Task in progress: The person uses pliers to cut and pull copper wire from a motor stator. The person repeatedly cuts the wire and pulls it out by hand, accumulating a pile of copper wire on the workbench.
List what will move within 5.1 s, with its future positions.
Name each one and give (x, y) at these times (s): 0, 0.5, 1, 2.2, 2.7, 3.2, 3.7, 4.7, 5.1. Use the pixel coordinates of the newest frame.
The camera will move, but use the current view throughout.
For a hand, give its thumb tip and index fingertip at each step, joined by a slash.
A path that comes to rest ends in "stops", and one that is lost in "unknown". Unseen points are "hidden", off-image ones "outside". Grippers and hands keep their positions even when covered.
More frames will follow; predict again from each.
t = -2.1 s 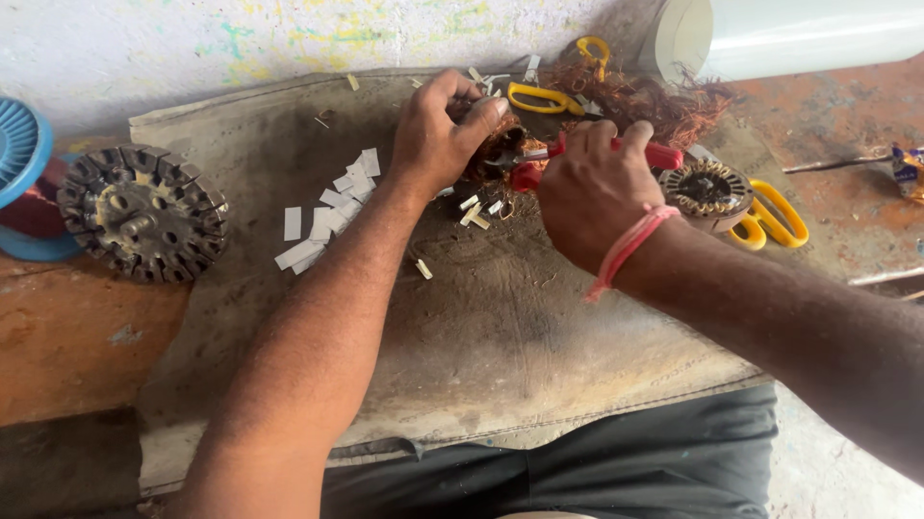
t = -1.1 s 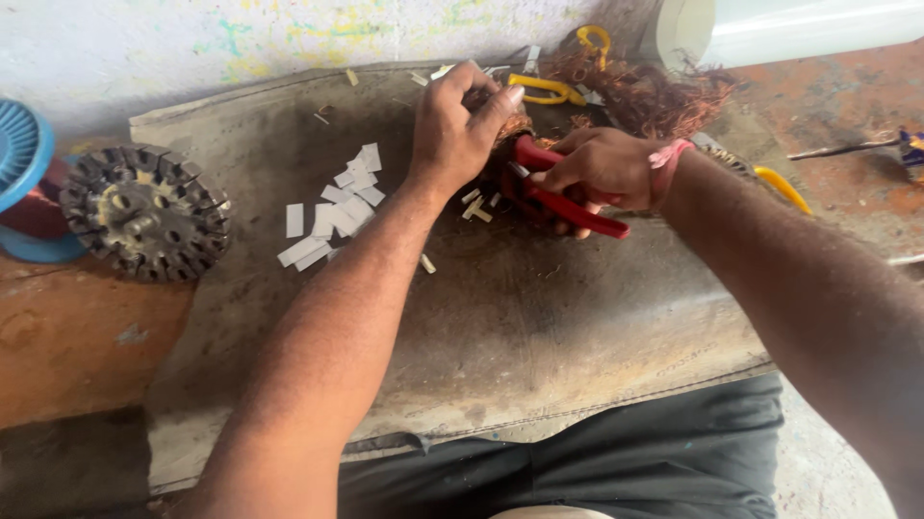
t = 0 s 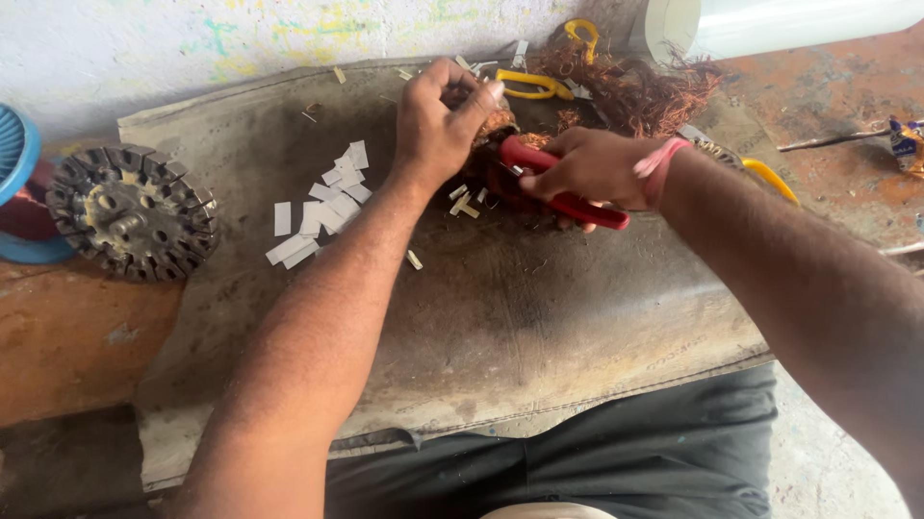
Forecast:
red-handled cutting pliers: (537, 176) (514, 172) (510, 174) (528, 188) (545, 208) (587, 205) (594, 205) (611, 206) (611, 206)
motor stator with copper windings: (482, 115) (475, 118) (459, 119) (456, 126) (458, 121) (463, 127) (462, 119) (469, 118) (470, 119)
small tangle of copper wire: (534, 143) (531, 139) (514, 140) (514, 140) (514, 140) (514, 140) (516, 125) (510, 132) (505, 146)
left hand: (497, 90)/(477, 97) (482, 72)/(462, 98) (465, 66)/(451, 88) (470, 71)/(441, 88) (454, 63)/(430, 91) (470, 71)/(440, 98) (474, 83)/(442, 101) (470, 74)/(447, 101) (470, 78)/(452, 101)
right hand: (525, 186)/(530, 195) (543, 199)/(548, 184) (533, 215)/(532, 180) (547, 210)/(552, 175) (542, 239)/(576, 186) (580, 237)/(621, 220) (478, 186)/(486, 146) (490, 171)/(512, 187) (478, 194)/(514, 168)

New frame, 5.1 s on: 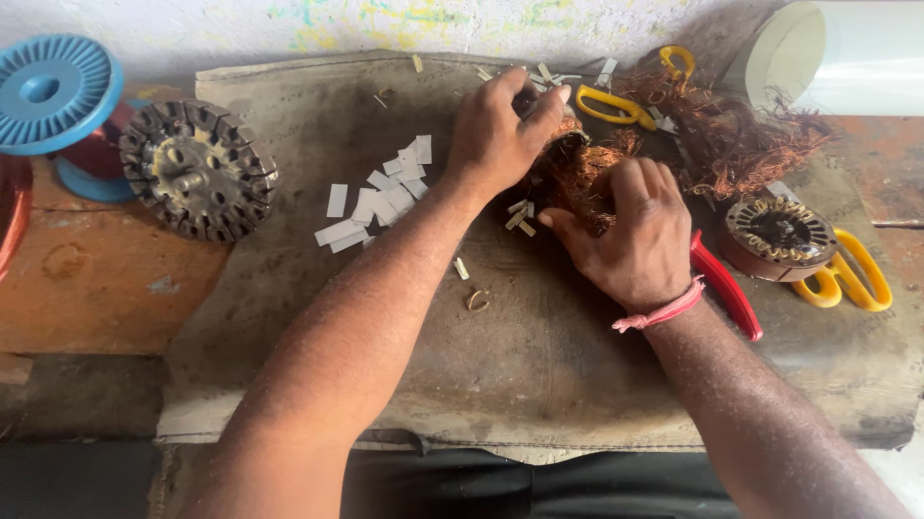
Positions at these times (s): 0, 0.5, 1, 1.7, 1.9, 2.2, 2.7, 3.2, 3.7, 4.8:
red-handled cutting pliers: (702, 264) (702, 264) (702, 264) (663, 246) (664, 245) (665, 246) (700, 218) (735, 151) (691, 174) (660, 212)
small tangle of copper wire: (591, 173) (607, 160) (586, 168) (602, 167) stops
left hand: (564, 94)/(538, 113) (562, 92)/(534, 114) (558, 94)/(534, 111) (583, 143)/(575, 117) (558, 217)/(567, 113) (551, 141)/(569, 108) (555, 141)/(564, 110) (563, 137)/(563, 103) stops
right hand: (550, 217)/(594, 197) (571, 186)/(585, 195) (560, 151)/(565, 166) (643, 265)/(674, 250) (644, 267)/(674, 250) (654, 264)/(688, 253) (716, 229)/(704, 259) (735, 189)/(710, 185) (683, 219)/(676, 205) (641, 267)/(644, 239)

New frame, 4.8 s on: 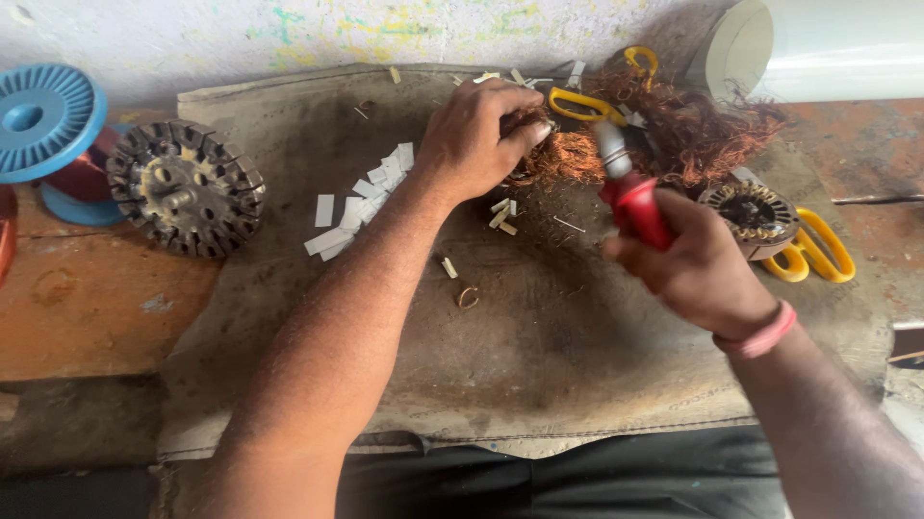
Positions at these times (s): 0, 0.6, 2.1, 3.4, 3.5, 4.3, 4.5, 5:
red-handled cutting pliers: (632, 199) (591, 197) (588, 196) (601, 205) (625, 232) (688, 250) stops
small tangle of copper wire: (569, 159) (569, 159) (577, 142) (575, 155) (575, 155) (589, 167) (590, 169) (586, 162)
left hand: (544, 133)/(535, 105) (552, 135)/(535, 110) (533, 189)/(528, 94) (526, 216)/(535, 108) (525, 218)/(541, 106) (530, 166)/(547, 114) stops
right hand: (619, 253)/(620, 227) (614, 247)/(615, 206) (606, 224)/(591, 212) (625, 233)/(610, 211) (643, 253)/(624, 236) (564, 230)/(560, 216) (554, 244)/(556, 229) (529, 228)/(556, 176)

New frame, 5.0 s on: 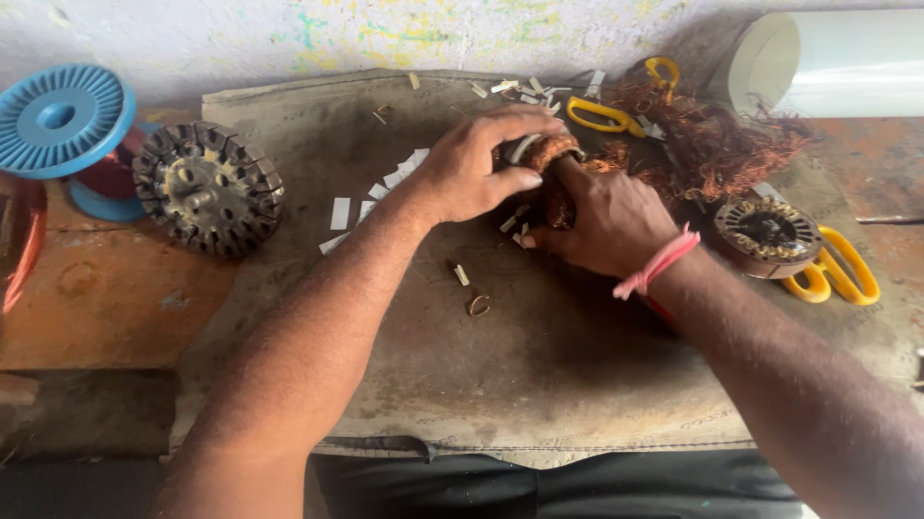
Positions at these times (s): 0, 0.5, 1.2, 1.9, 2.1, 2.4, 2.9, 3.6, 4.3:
small tangle of copper wire: (599, 176) (618, 169) (617, 170) (629, 169) (628, 169) (628, 169) (634, 166) (642, 173) (608, 186)
left hand: (538, 185)/(559, 126) (532, 188)/(564, 138) (534, 142)/(509, 88) (552, 160)/(529, 113) (552, 159)/(530, 113) (552, 166)/(540, 117) (552, 170)/(544, 122) (554, 170)/(547, 120) (545, 163)/(542, 128)
right hand: (539, 241)/(569, 189) (557, 228)/(548, 208) (543, 223)/(555, 174) (575, 203)/(567, 193) (558, 214)/(560, 195) (565, 203)/(563, 192) (573, 203)/(581, 191) (554, 192)/(564, 190) (579, 253)/(571, 246)

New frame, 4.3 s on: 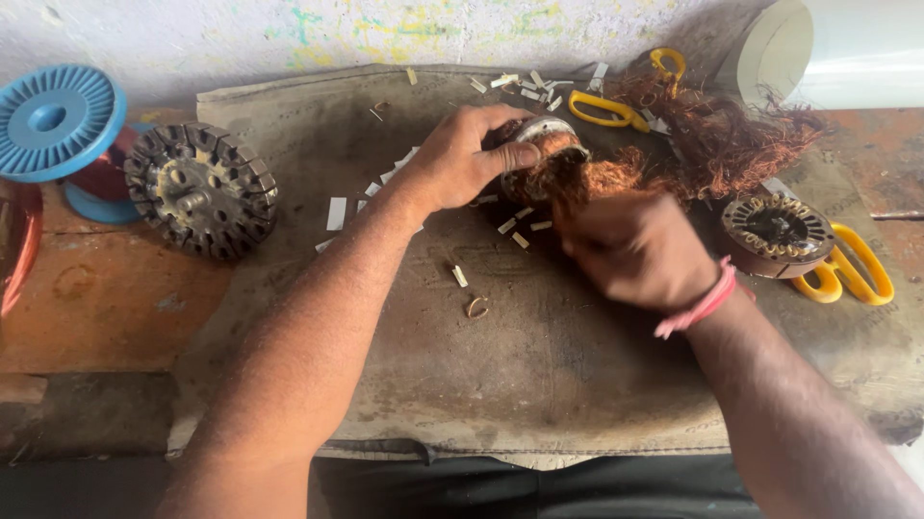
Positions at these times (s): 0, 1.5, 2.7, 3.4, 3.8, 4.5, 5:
motor stator with copper windings: (544, 157) (543, 162) (552, 158) (576, 149) (589, 152) (563, 174) (567, 170)
small tangle of copper wire: (603, 180) (610, 195) (583, 231) stops
left hand: (539, 156)/(536, 119) (543, 168)/(544, 122) (538, 183)/(522, 97) (546, 157)/(541, 100) (524, 130)/(542, 119) (544, 154)/(534, 141) (535, 154)/(529, 150)
right hand: (575, 249)/(566, 242) (565, 229)/(581, 233) (554, 231)/(551, 220) (563, 165)/(587, 106) (574, 165)/(619, 87) (556, 190)/(590, 112) (559, 181)/(599, 105)

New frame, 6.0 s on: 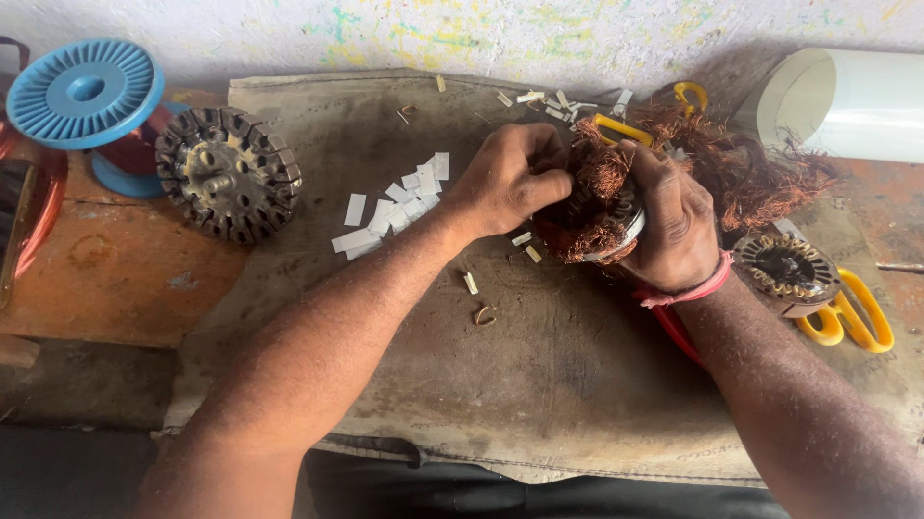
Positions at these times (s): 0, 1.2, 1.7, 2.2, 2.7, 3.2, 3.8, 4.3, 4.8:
motor stator with copper windings: (592, 202) (593, 197) (591, 193) (589, 191) (581, 193) (584, 196) (570, 188) (566, 177) (567, 178)
small tangle of copper wire: (612, 257) (612, 257) (612, 257) (612, 257) (612, 257) (612, 257) (612, 257) (612, 257) (635, 213)
left hand: (563, 185)/(548, 180) (563, 173)/(558, 151) (566, 160)/(553, 155) (565, 146)/(555, 172) (561, 195)/(559, 150) (558, 175)/(558, 167) (537, 125)/(526, 128) (568, 150)/(569, 137) (566, 152)/(568, 142)
right hand: (581, 210)/(644, 146) (584, 205)/(632, 137) (595, 202)/(630, 140) (584, 204)/(626, 136) (581, 207)/(622, 144) (595, 196)/(617, 143) (606, 202)/(603, 158) (580, 228)/(593, 197) (574, 247)/(568, 239)

